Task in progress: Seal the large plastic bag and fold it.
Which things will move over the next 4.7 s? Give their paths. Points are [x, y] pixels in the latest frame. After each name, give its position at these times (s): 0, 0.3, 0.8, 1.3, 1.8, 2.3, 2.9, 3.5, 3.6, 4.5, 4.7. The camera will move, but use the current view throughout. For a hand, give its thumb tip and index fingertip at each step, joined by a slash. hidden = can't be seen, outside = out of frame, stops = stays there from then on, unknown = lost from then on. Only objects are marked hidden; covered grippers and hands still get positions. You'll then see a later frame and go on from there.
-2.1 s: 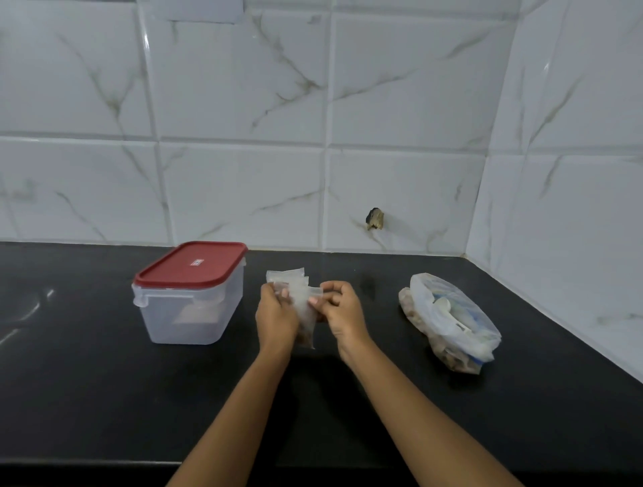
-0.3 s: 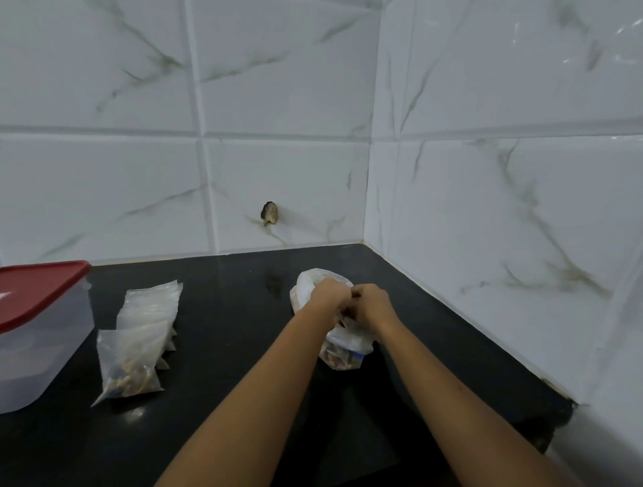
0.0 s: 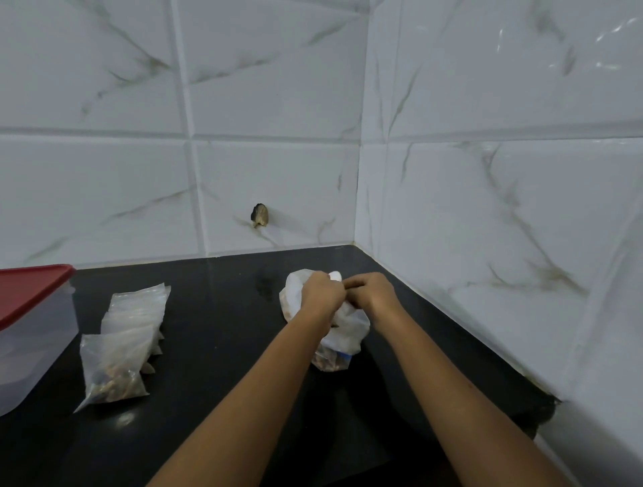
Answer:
large zip bag of nuts with blue seal: [327, 323] [327, 323] [327, 323] [320, 318] [308, 313] [302, 316] [288, 307] [268, 303] [267, 292] [261, 293] [268, 294]
white plastic spoon: [336, 278] [382, 288] [399, 327] [394, 323] [390, 319] [386, 315] stops
left hand: [332, 285]/[332, 278] [380, 298]/[375, 281] [391, 297]/[386, 284] [301, 297]/[286, 298] [260, 263]/[278, 276] [250, 278]/[256, 269] [214, 269]/[220, 272] [218, 245]/[214, 247] [211, 228]/[210, 231] [328, 243]/[330, 208] [325, 229]/[328, 217]
right hand: [346, 296]/[336, 289] [392, 306]/[380, 295] [398, 304]/[388, 302] [339, 309]/[347, 305] [341, 288]/[326, 292] [323, 267]/[324, 263] [341, 292]/[341, 287] [342, 254]/[345, 247] [345, 250]/[345, 239] [338, 229]/[334, 213] [334, 308]/[339, 288]

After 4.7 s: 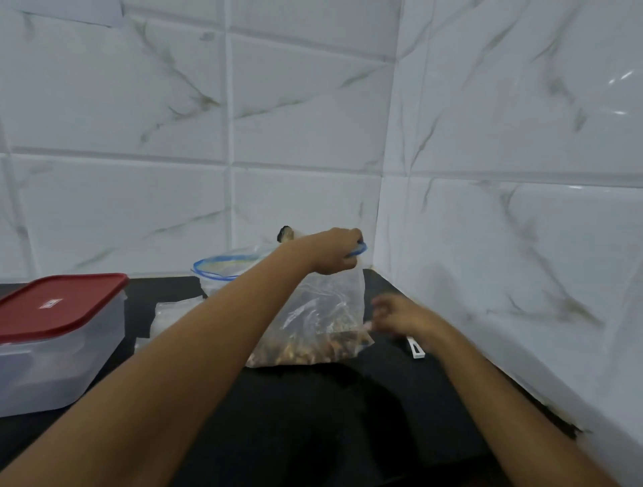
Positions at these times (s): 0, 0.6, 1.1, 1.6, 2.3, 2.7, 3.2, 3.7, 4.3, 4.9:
large zip bag of nuts with blue seal: [306, 309] [306, 290] [310, 290] [310, 294] [303, 298] [305, 289] [301, 293] [299, 283] stops
left hand: [356, 254]/[358, 243] [346, 196]/[354, 196] [356, 231]/[343, 211] [284, 252]/[277, 198] [272, 293]/[248, 280] [273, 323]/[254, 311] [276, 308]/[262, 302] [255, 247]/[241, 240] [229, 188]/[227, 200] [261, 185]/[243, 180]
right hand: [361, 327]/[365, 309] [351, 345]/[351, 340] [378, 213]/[367, 217] [268, 249]/[267, 213] [239, 235]/[249, 232] [246, 211]/[257, 210] [237, 226]/[244, 222] [247, 201]/[247, 195] [353, 214]/[344, 219] [394, 199]/[380, 197]

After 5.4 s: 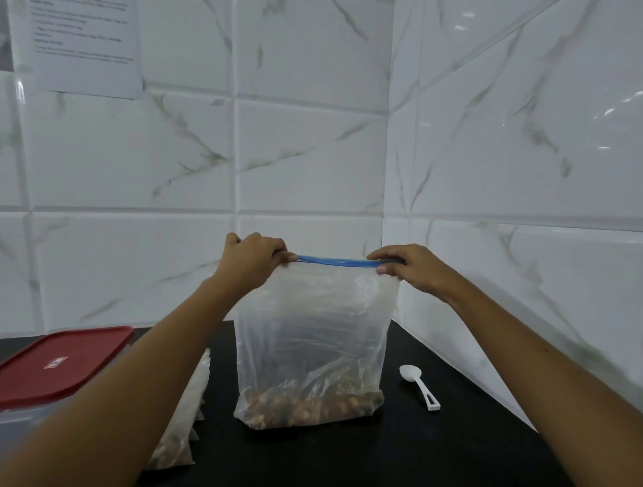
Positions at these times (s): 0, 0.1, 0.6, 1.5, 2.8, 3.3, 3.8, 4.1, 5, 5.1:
large zip bag of nuts with blue seal: [312, 341] [311, 341] [301, 284] [306, 392] [305, 377] [304, 372] [304, 371] [305, 369] [303, 363] [303, 362]
left hand: [294, 249]/[282, 256] [289, 259]/[280, 259] [256, 215]/[258, 216] [274, 426]/[267, 426] [295, 392]/[291, 393] [299, 385]/[293, 384] [302, 388]/[295, 379] [298, 373]/[295, 375] [296, 375]/[291, 364] [291, 371]/[295, 363]
right hand: [377, 265]/[367, 256] [375, 262]/[365, 254] [363, 222]/[358, 222] [342, 444]/[334, 436] [320, 401]/[321, 398] [312, 401]/[317, 392] [319, 375]/[318, 382] [317, 381]/[312, 380] [315, 365]/[309, 366] [312, 365]/[309, 365]

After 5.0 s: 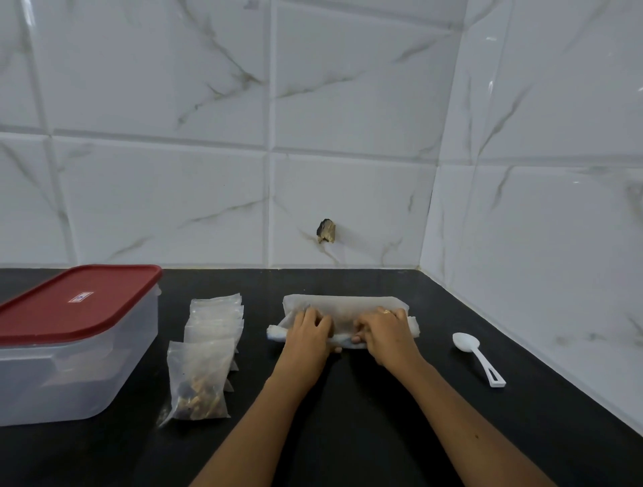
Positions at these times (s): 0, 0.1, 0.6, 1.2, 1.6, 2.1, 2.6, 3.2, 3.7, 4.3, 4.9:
large zip bag of nuts with blue seal: [344, 320] [343, 319] [344, 315] [344, 312] [342, 310] [344, 314] [341, 311] [339, 314] [385, 328] [427, 359] [441, 364]
left hand: [335, 333]/[330, 320] [331, 328]/[333, 320] [338, 324]/[336, 314] [336, 322]/[334, 309] [326, 311]/[332, 306] [327, 305]/[323, 302] [326, 298]/[328, 293] [320, 289]/[315, 290] [361, 295]/[357, 300] [412, 351]/[404, 324] [459, 370]/[434, 336]
right hand: [357, 324]/[350, 324] [354, 323]/[350, 323] [363, 326]/[352, 320] [369, 324]/[357, 321] [352, 322]/[355, 312] [361, 318]/[355, 315] [344, 314]/[348, 304] [340, 308]/[336, 304] [386, 299]/[382, 323] [442, 335]/[438, 347] [453, 346]/[441, 342]

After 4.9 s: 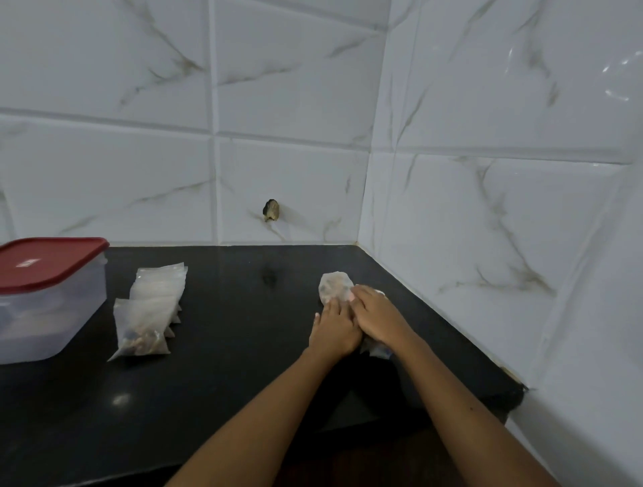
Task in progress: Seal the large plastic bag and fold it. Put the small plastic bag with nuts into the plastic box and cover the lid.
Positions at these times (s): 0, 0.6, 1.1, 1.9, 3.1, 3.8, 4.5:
red plastic lid: [38, 262] [38, 262] [38, 262] [35, 267] outside outside outside
left hand: [360, 314]/[347, 291] [298, 271]/[286, 245] [147, 220]/[136, 204] outside outside [13, 368]/[58, 345] [334, 313]/[336, 310]
right hand: [355, 296]/[351, 295] [313, 269]/[317, 257] [201, 222]/[208, 216] [85, 259]/[71, 266] [31, 397]/[6, 391] [137, 344]/[119, 330] [344, 314]/[370, 316]

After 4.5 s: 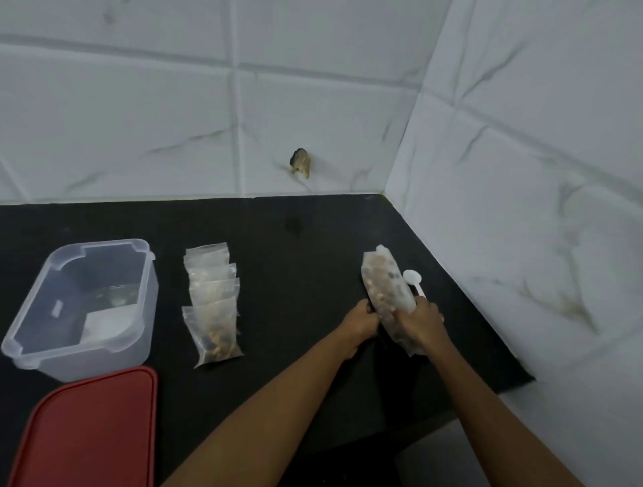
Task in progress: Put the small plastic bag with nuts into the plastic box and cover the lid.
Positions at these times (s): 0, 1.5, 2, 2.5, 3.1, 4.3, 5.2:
large zip bag of nuts with blue seal: [390, 298] [65, 262] [68, 268] [82, 281] [84, 284] [41, 302] [41, 302]
small clear bags of nuts: [213, 333] [213, 333] [213, 333] [213, 333] [213, 333] [218, 328] [200, 273]
left hand: [386, 317]/[383, 305] [64, 254]/[75, 250] [73, 284]/[78, 272] [98, 306]/[80, 280] [104, 315]/[89, 276] [187, 320]/[193, 317] [161, 253]/[160, 239]
right hand: [390, 307]/[409, 303] [58, 282]/[88, 225] unknown

